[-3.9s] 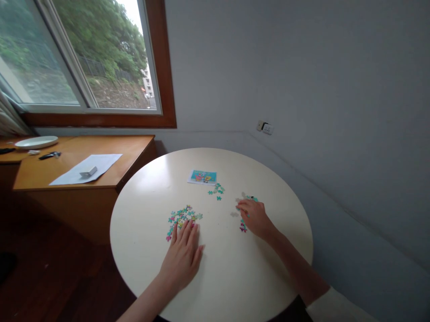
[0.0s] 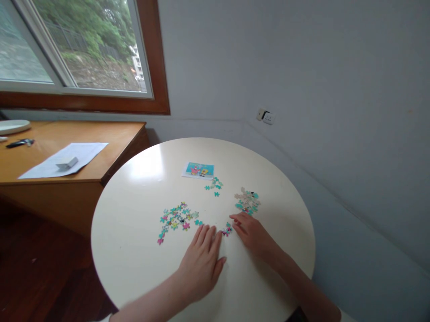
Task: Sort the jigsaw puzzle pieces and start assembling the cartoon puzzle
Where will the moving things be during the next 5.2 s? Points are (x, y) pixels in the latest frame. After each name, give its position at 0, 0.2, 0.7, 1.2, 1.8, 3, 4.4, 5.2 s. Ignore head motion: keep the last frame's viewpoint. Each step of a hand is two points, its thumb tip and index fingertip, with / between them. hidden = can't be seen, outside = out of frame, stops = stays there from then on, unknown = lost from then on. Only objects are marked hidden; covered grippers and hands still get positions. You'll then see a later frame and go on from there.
magenta puzzle piece: (226, 233) (225, 233) (199, 225) hidden hidden hidden hidden hidden
teal puzzle piece: hidden hidden hidden hidden (238, 207) (215, 209) (216, 194) (217, 192)
left hand: (225, 259)/(223, 234) (218, 248)/(220, 227) (202, 228)/(205, 212) (202, 230)/(205, 219) (190, 226)/(201, 220) (192, 227)/(200, 220) (220, 212)/(218, 202) (181, 196)/(184, 191)
right hand: (234, 224)/(227, 219) (230, 250)/(224, 231) (206, 233)/(198, 214) (240, 213)/(232, 209) (239, 207)/(236, 207) (229, 217)/(219, 208) (233, 214)/(222, 206) (229, 219)/(217, 214)

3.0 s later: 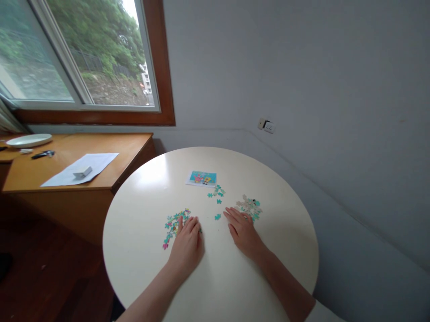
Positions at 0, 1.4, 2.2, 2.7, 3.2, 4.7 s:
teal puzzle piece: (218, 216) (219, 201) stops
teal puzzle piece: hidden hidden (225, 216) (205, 223) hidden hidden
left hand: (196, 233)/(204, 227) (223, 219)/(221, 209) (185, 203)/(188, 199) stops
right hand: (232, 224)/(222, 215) (236, 222)/(224, 213) (231, 226)/(220, 221) (207, 249)/(200, 228) (239, 210)/(232, 202) (227, 220)/(223, 219)

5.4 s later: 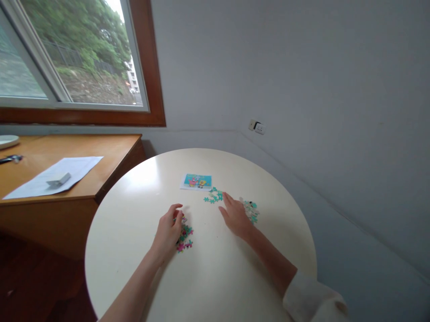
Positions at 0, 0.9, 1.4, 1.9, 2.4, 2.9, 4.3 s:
dark patterned puzzle piece: hidden (228, 219) (225, 216) (221, 215) (217, 225) (217, 225) hidden
left hand: (182, 210)/(184, 206) (182, 210)/(185, 206) (180, 209)/(183, 205) (177, 208)/(181, 204) (176, 207)/(179, 204) (174, 206)/(176, 203) (185, 228)/(182, 209)
right hand: (222, 207)/(221, 195) (230, 215)/(233, 224) (231, 216)/(236, 222) (224, 216)/(223, 219) (217, 220)/(225, 227) (219, 238)/(216, 227) (188, 227)/(182, 213)

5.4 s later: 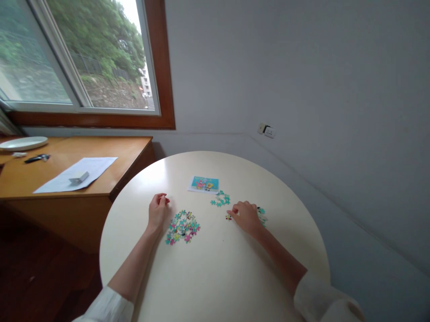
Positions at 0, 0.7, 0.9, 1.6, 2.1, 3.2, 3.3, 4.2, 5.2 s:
yellow and black puzzle piece: (228, 217) (199, 222) (199, 221) (199, 221) (199, 221) (199, 221) (199, 221) hidden hidden
green patterned puzzle piece: hidden hidden hidden (255, 211) (253, 208) (221, 217) (209, 217) hidden hidden
right hand: (229, 211)/(233, 216) (200, 238)/(201, 220) (224, 219)/(221, 212) (257, 212)/(250, 209) (256, 210)/(249, 207) (222, 234)/(216, 223) (211, 235)/(206, 220) (204, 228)/(201, 213) (230, 220)/(226, 207)

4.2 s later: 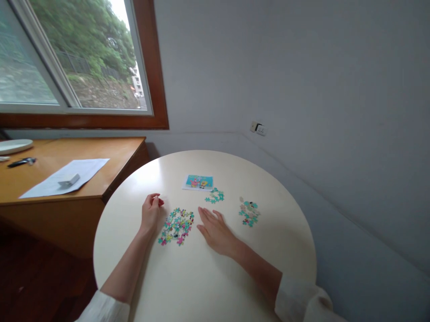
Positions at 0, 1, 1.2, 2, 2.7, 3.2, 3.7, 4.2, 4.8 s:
pink puzzle piece: hidden (227, 219) (223, 216) (191, 227) stops
teal puzzle piece: hidden hidden hidden hidden hidden (229, 208) (198, 222) stops
right hand: (199, 224)/(196, 210) (224, 216)/(220, 204) (225, 214)/(224, 199) (231, 209)/(228, 211) (244, 200)/(244, 204) (234, 206)/(232, 207) (201, 233)/(195, 221) (243, 200)/(241, 203) (239, 200)/(231, 199)

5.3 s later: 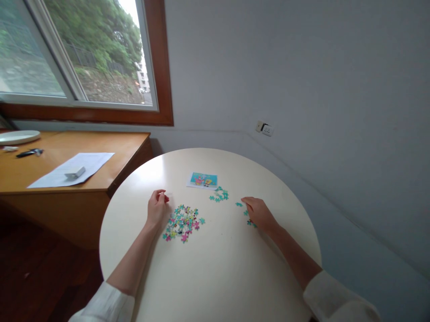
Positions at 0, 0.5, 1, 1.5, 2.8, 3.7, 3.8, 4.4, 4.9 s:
teal puzzle piece: (239, 205) (228, 196) (228, 196) (228, 196) (228, 196) (228, 196) (228, 196) hidden hidden
teal puzzle piece: hidden hidden (250, 203) (249, 203) (233, 200) stops
pale green puzzle piece: hidden hidden hidden hidden (253, 203) (242, 199) (237, 196) stops
right hand: (247, 204)/(238, 202) (231, 204)/(226, 196) (253, 204)/(250, 204) (252, 204)/(249, 203) (253, 203)/(254, 202) (245, 198)/(245, 201) (248, 197)/(245, 200) (250, 198)/(245, 197) (263, 204)/(260, 206)

